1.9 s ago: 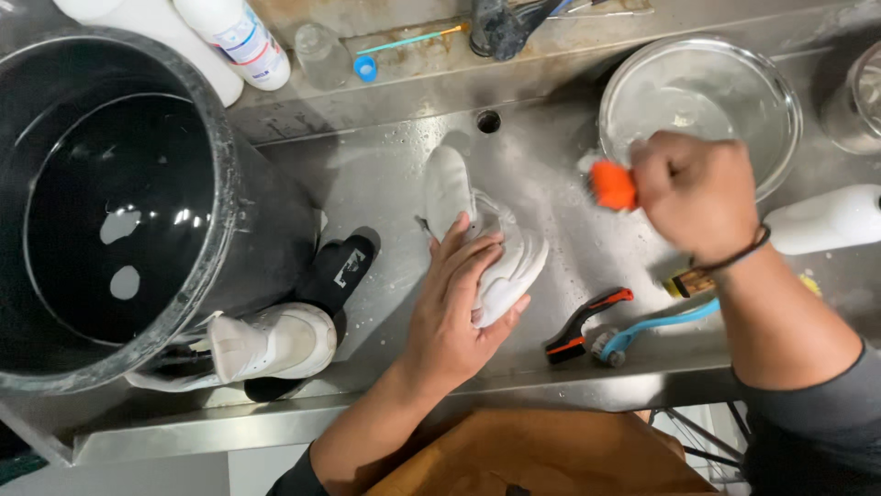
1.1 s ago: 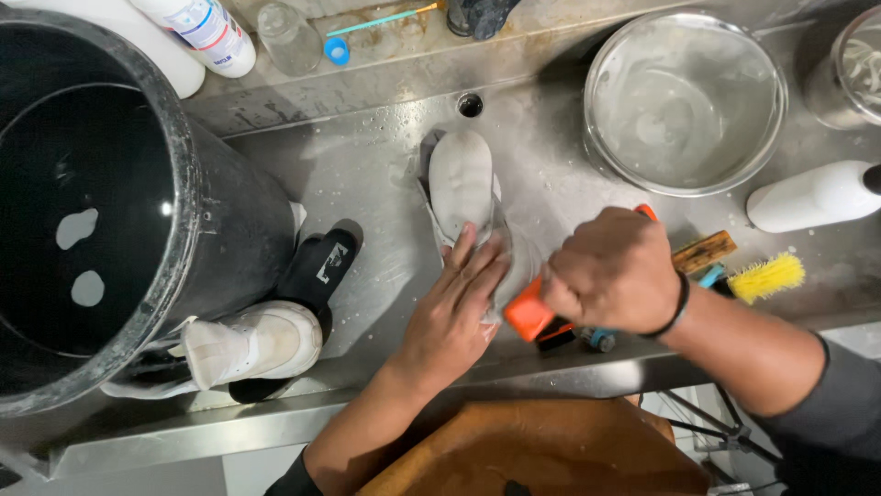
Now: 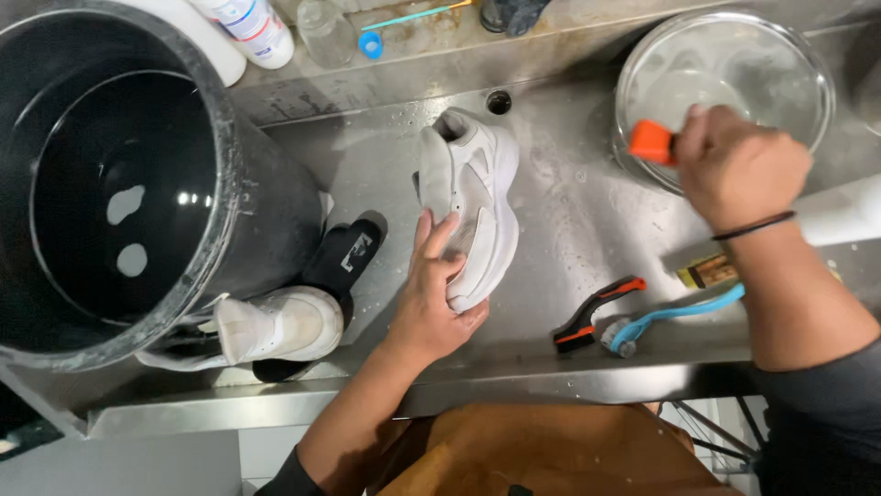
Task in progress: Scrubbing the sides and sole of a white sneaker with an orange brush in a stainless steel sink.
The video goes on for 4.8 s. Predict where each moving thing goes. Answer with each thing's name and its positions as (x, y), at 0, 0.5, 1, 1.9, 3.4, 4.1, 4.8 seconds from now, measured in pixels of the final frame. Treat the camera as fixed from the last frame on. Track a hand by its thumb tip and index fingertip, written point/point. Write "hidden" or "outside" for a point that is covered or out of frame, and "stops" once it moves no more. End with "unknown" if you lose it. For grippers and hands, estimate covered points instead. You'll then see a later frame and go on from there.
white sneaker with grey tongue: (475, 207) (477, 180) (498, 172) (503, 182) (500, 195) (502, 219) (507, 228)
orange scrub brush: (657, 143) (537, 252) (521, 297) (541, 276) (551, 240) (532, 297) (518, 290)
left hand: (480, 291)/(458, 271) (495, 284)/(482, 215) (499, 276)/(511, 222) (509, 284)/(520, 248) (509, 281)/(497, 239) (488, 317)/(495, 285) (477, 323)/(483, 287)
right hand: (698, 109)/(714, 144) (552, 211)/(579, 232) (521, 267)/(556, 279) (552, 233)/(579, 252) (575, 204)/(599, 225) (544, 256)/(573, 278) (534, 258)/(553, 270)

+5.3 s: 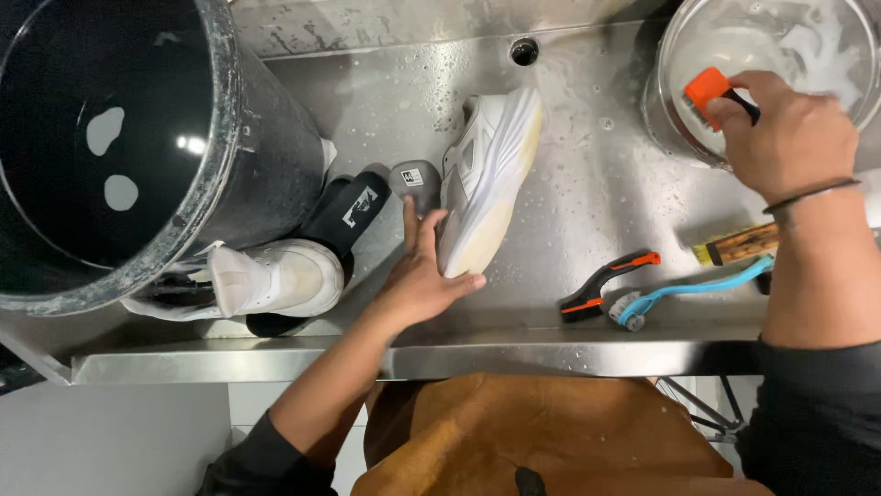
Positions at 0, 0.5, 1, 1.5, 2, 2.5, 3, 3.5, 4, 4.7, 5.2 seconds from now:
white sneaker with grey tongue: (487, 179) (513, 173) (533, 169) (523, 167) (517, 171) (515, 168) (502, 167) (495, 168) stops
orange scrub brush: (713, 94) (567, 175) (528, 244) (510, 267) (535, 207) (545, 189) (508, 233) (512, 206) (524, 190) (510, 207) (506, 216)
left hand: (481, 282)/(444, 210) (472, 264)/(482, 212) (477, 266)/(493, 224) (478, 277)/(485, 222) (476, 276)/(487, 221) (475, 274)/(483, 222) (474, 277)/(464, 223) (478, 277)/(460, 225) stops
right hand: (713, 103)/(736, 83) (575, 188)/(577, 160) (540, 266)/(546, 255) (523, 286)/(523, 263) (543, 230)/(549, 210) (551, 211)/(565, 206) (518, 258)/(520, 230) (509, 227)/(515, 206) (522, 208)/(531, 183) (507, 225)/(515, 202) (506, 233)/(513, 208)

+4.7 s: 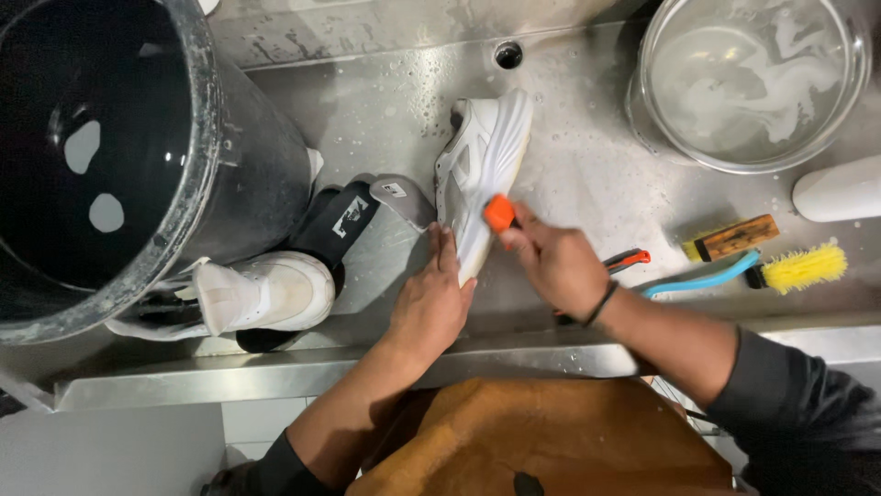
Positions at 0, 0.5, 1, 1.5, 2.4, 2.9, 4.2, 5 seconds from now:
white sneaker with grey tongue: (479, 179) (480, 178) (479, 175) (482, 179) (483, 180) (482, 185) (490, 198) (489, 202)
orange scrub brush: (500, 212) (497, 221) (481, 251) (516, 191) (531, 172) (716, 90) (524, 164) (504, 247)
left hand: (472, 283)/(446, 232) (470, 282)/(447, 235) (474, 285)/(449, 237) (477, 286)/(452, 235) (470, 285)/(442, 230) (493, 259)/(434, 182) (485, 269)/(455, 206) (484, 274)/(448, 209)
right hand: (497, 231)/(504, 207) (497, 238)/(503, 214) (493, 275)/(500, 260) (514, 212)/(520, 192) (539, 191)/(545, 169) (739, 98)/(743, 100) (533, 190)/(534, 163) (523, 259)/(512, 236)

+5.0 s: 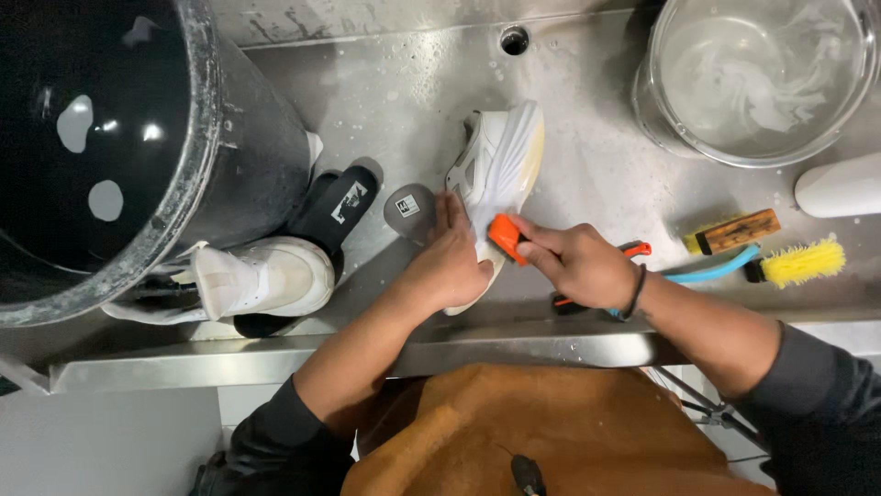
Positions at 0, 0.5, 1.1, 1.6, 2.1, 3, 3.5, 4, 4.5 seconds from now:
white sneaker with grey tongue: (493, 190) (493, 193) (500, 191) (501, 180) (508, 184) (515, 185) (510, 183) stops
orange scrub brush: (507, 237) (713, 87) (518, 237) (505, 262) (521, 252) (516, 265) (526, 246) (545, 210) (526, 244)
left hand: (487, 263)/(451, 197) (502, 288)/(450, 195) (503, 284)/(466, 208) (504, 278)/(472, 210) (508, 287)/(481, 217) (498, 286)/(481, 228) stops
right hand: (526, 249)/(516, 225) (747, 86)/(748, 88) (529, 215)/(543, 221) (518, 232)/(537, 242) (530, 218)/(553, 226) (527, 236)/(550, 246) (537, 219)/(558, 226) (564, 182)/(583, 195) (538, 221)/(557, 221)

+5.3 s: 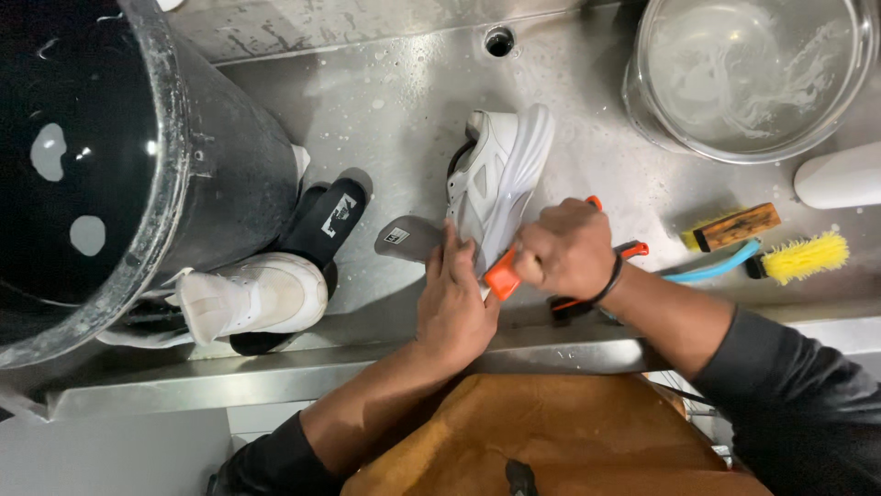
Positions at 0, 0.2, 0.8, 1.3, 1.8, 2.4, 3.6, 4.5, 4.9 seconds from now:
white sneaker with grey tongue: (496, 190) (488, 195) (494, 202) (502, 234) (483, 236) (477, 235) (466, 240) (460, 235) (459, 230)
orange scrub brush: (505, 274) (513, 243) (713, 93) (554, 185) (529, 228) (525, 229) (531, 212) (529, 216) (511, 237)
left hand: (493, 294)/(469, 245) (493, 289)/(468, 242) (509, 269)/(442, 193) (494, 301)/(470, 200) (475, 317)/(455, 226) (462, 319)/(451, 228) (443, 322)/(442, 230) (435, 323)/(434, 232) (436, 322)/(433, 229)
right hand: (518, 249)/(535, 251) (526, 217)/(542, 218) (759, 77)/(770, 96) (584, 148)/(601, 159) (546, 190)/(564, 200) (548, 206)/(566, 214) (552, 178)/(567, 189) (552, 190)/(574, 202) (529, 205)/(549, 221)

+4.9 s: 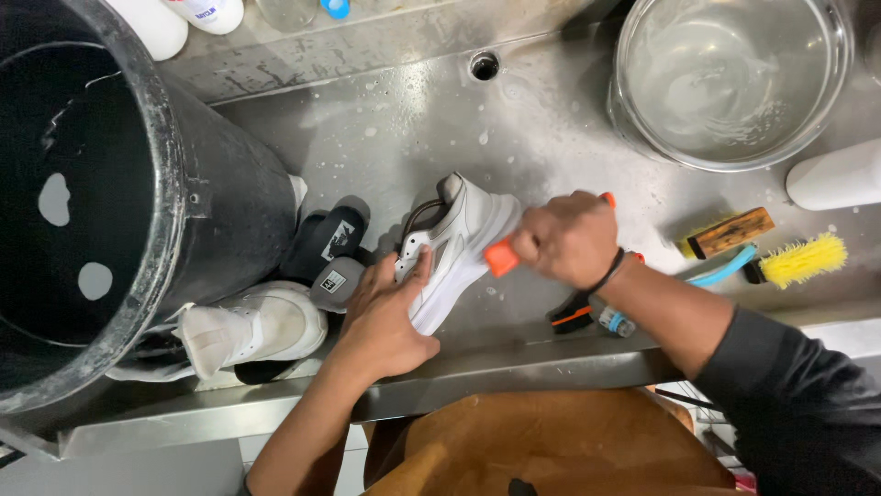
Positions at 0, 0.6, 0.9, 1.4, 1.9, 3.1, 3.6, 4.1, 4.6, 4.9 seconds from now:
white sneaker with grey tongue: (452, 251) (443, 250) (456, 254) (461, 247) (448, 266) (452, 263) (449, 263) (485, 245) (479, 246) (474, 252)
orange scrub brush: (504, 255) (499, 244) (495, 281) (586, 176) (674, 114) (577, 230) (572, 247) (680, 112) (599, 232) (595, 255)
left hand: (432, 344)/(426, 251) (427, 339)/(422, 247) (442, 341)/(432, 252) (435, 341)/(436, 242) (511, 230)/(454, 152) (516, 281)/(528, 226) (514, 283)/(530, 224) (513, 274)/(538, 233) (537, 284)/(539, 236) (534, 283)/(553, 257)
right hand: (520, 223)/(541, 237) (514, 214)/(535, 228) (506, 245)/(530, 258) (627, 144)/(633, 165) (703, 89)/(735, 112) (595, 185)/(624, 206) (576, 204)/(610, 221) (743, 88)/(755, 121) (621, 174)/(654, 209) (605, 197)/(638, 224)

